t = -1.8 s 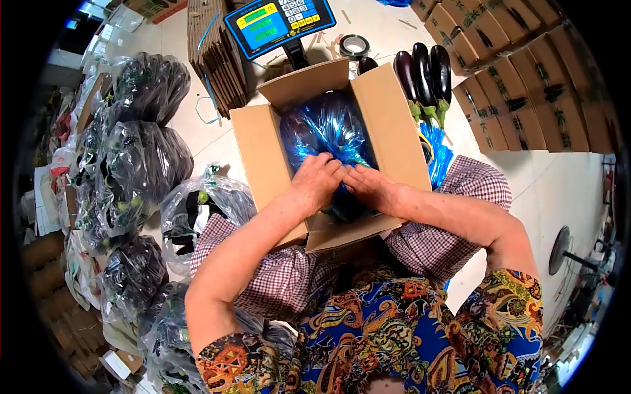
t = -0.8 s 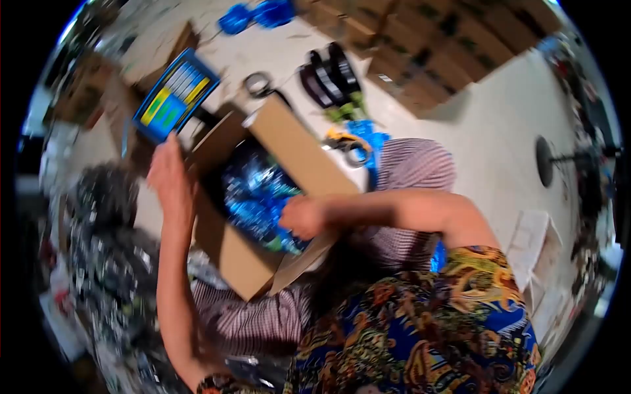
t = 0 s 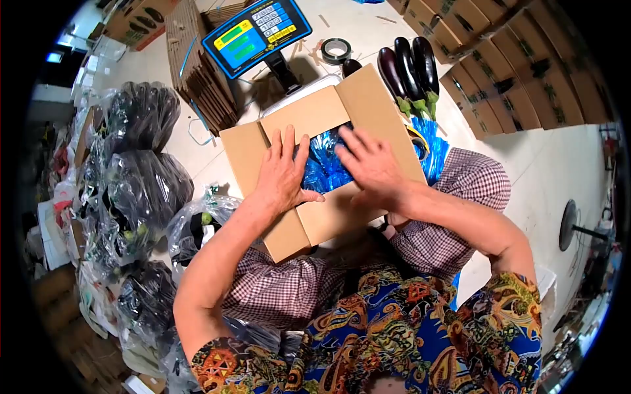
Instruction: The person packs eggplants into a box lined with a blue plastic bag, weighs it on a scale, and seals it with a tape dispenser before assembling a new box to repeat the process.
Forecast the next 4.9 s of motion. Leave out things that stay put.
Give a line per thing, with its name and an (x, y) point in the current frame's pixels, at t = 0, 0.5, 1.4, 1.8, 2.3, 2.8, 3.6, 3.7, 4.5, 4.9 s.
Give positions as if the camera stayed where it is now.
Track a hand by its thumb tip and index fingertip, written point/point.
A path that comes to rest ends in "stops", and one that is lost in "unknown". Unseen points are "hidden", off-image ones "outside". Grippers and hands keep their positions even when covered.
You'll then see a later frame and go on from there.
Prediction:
brown cardboard box: (323, 165) (304, 173) (318, 142) (309, 144) (318, 146) (318, 142) (319, 147) (318, 147) (322, 137) (321, 138)
yellow tape dispenser: (417, 143) (417, 143) (417, 143) (417, 143) (417, 143) (417, 143) (417, 143) (417, 143) (409, 144) (440, 102)
left hand: (319, 200)/(304, 137) (314, 197)/(302, 138) (284, 83)/(261, 69) (306, 104)/(288, 76) (307, 112)/(304, 86) (312, 110)/(300, 81) (320, 110)/(300, 78) (320, 110)/(300, 78) (310, 100)/(299, 72) (307, 102)/(296, 72)
right hand: (356, 187)/(345, 145) (329, 212)/(336, 154) (343, 200)/(323, 162) (348, 196)/(322, 160) (333, 148)/(321, 106) (332, 142)/(317, 98) (329, 126)/(316, 69) (329, 127)/(315, 70) (419, 152)/(421, 142) (437, 117)/(443, 103)

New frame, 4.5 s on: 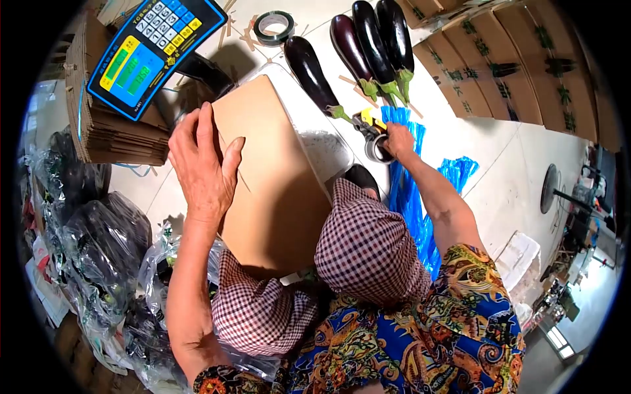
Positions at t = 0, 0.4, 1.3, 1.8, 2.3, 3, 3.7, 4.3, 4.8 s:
brown cardboard box: (264, 177) (263, 178) (257, 180) (257, 180) (257, 180) (257, 180) (265, 170) (236, 183) (245, 184)
yellow tape dispenser: (375, 136) (420, 106) (354, 134) (268, 185) (244, 191) (239, 193) (252, 189) (244, 195) (241, 198)
left hand: (235, 140)/(208, 104) (232, 144)/(204, 107) (186, 246)/(251, 139) (176, 216)/(186, 215) (150, 226)/(161, 231) (187, 203)/(191, 204) (228, 178)/(227, 179) (222, 137)/(198, 108) (228, 118)/(207, 117)
right hand: (388, 142)/(389, 129) (417, 124)/(424, 100) (344, 229)/(353, 118) (284, 227)/(254, 171) (256, 222)/(240, 186) (241, 216)/(209, 184) (251, 209)/(219, 175) (267, 206)/(232, 169) (266, 205)/(237, 178)

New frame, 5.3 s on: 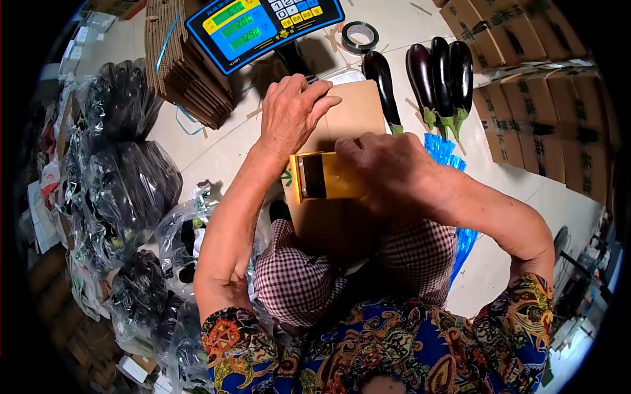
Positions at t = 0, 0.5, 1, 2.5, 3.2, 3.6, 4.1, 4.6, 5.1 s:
yellow tape dispenser: (329, 176) (476, 122) (491, 115) (353, 176) (334, 171) (344, 167) (346, 167) (345, 174) (349, 176)
left hand: (334, 101)/(327, 86) (335, 90)/(330, 76) (361, 165)/(379, 170) (229, 182)/(230, 192) (256, 165)/(261, 171) (286, 157)/(283, 162) (273, 140)/(272, 126) (328, 107)/(315, 68) (371, 95)/(380, 85)
right hand: (363, 185)/(351, 152) (480, 161)/(485, 115) (500, 185)/(475, 85) (370, 203)/(366, 157) (356, 193)/(342, 148) (367, 183)/(350, 147) (367, 182)/(352, 147) (367, 188)/(361, 151) (381, 184)/(369, 146)

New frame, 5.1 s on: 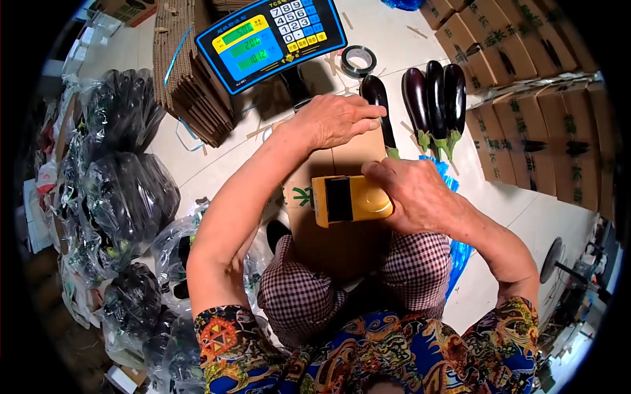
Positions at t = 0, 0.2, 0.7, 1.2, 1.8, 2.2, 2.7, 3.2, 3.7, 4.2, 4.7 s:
brown cardboard box: (333, 197) (332, 195) (331, 194) (327, 189) (357, 192) (320, 196) (332, 195) (336, 190) (346, 191) (309, 187) (293, 192)
yellow tape dispenser: (351, 199) (349, 198) (409, 185) (402, 179) (403, 196) (292, 195) (383, 197) (409, 193) (416, 191) (293, 180) (313, 191)
left hand: (372, 121)/(379, 111) (373, 120)/(376, 114) (367, 120)/(371, 114) (269, 149)/(287, 145) (311, 153)/(338, 151) (268, 166)/(278, 158) (284, 165)/(277, 154) (279, 167)/(281, 164) (286, 157)/(314, 156) (262, 128)/(276, 125) (246, 137)/(248, 146)
right hand: (380, 207)/(370, 170) (387, 207)/(366, 166) (428, 190)/(425, 165) (407, 187)/(405, 164) (423, 208)/(423, 176) (318, 200)/(308, 177) (405, 212)/(410, 185) (415, 203)/(417, 183) (422, 202)/(429, 180) (321, 195)/(328, 163) (346, 206)/(345, 173)

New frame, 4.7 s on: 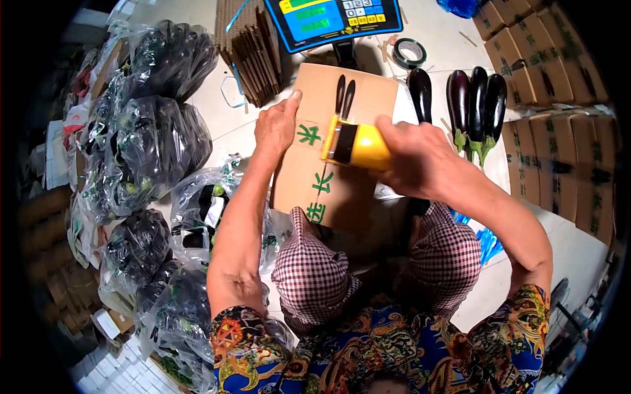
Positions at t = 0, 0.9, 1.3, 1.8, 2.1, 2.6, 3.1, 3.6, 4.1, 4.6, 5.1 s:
brown cardboard box: (333, 148) (317, 151) (322, 149) (369, 151) (398, 167) (352, 184) (358, 159) (375, 147) (390, 156) stops
yellow tape dispenser: (355, 145) (447, 188) (392, 157) (461, 167) (505, 137) (400, 130) (465, 129) (480, 175) (485, 168) (416, 154) (384, 165)
left hand: (297, 91)/(295, 104) (298, 90)/(293, 112) (300, 90)/(296, 103) (366, 99)/(351, 76) (413, 174)/(433, 137) (308, 168)/(318, 171) (290, 152)/(300, 158) (327, 107)/(317, 87) (349, 115)/(343, 93) (361, 139)/(375, 150) (241, 144)/(244, 152)
right hand: (383, 166)/(388, 133) (452, 201)/(461, 184) (393, 162)/(396, 154) (457, 170)/(458, 158) (513, 132)/(501, 125) (399, 121)/(395, 121) (476, 118)/(450, 114) (490, 174)/(477, 165) (472, 209)/(486, 155) (407, 201)/(430, 141) (396, 201)/(415, 159)

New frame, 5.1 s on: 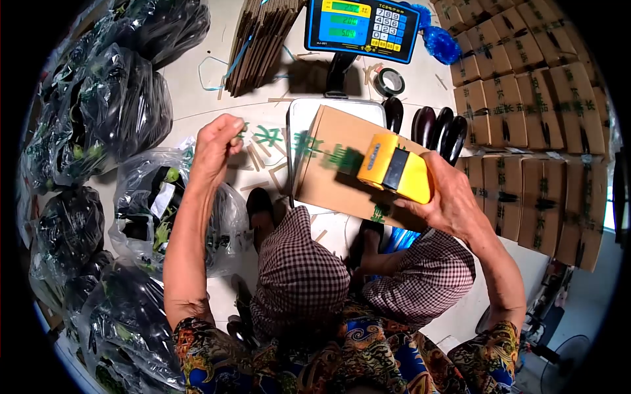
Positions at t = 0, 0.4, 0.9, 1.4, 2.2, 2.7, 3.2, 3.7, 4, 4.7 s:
brown cardboard box: (360, 167) (360, 167) (360, 167) (357, 173) (352, 170) (370, 170) (384, 175) (394, 175) (375, 172) (373, 170)
yellow tape dispenser: (394, 169) (359, 154) (356, 159) (353, 158) (363, 159) (357, 156) (443, 195) (451, 205) (401, 208) (421, 227)
left hand: (241, 120)/(241, 130) (235, 124)/(236, 136) (239, 130)/(244, 142) (296, 148)/(294, 150) (305, 111)/(317, 108) (339, 113)/(325, 94) (345, 112)/(329, 95) (348, 110)/(332, 92) (317, 98)/(308, 84) (322, 95)/(305, 99)
right hand: (402, 202)/(422, 168) (377, 179)/(392, 151) (378, 182)/(389, 152) (370, 179)/(376, 146) (371, 178)/(378, 145) (381, 174)/(384, 149) (454, 207)/(463, 187) (452, 216)/(461, 201) (403, 217)/(411, 199) (424, 235)/(433, 224)

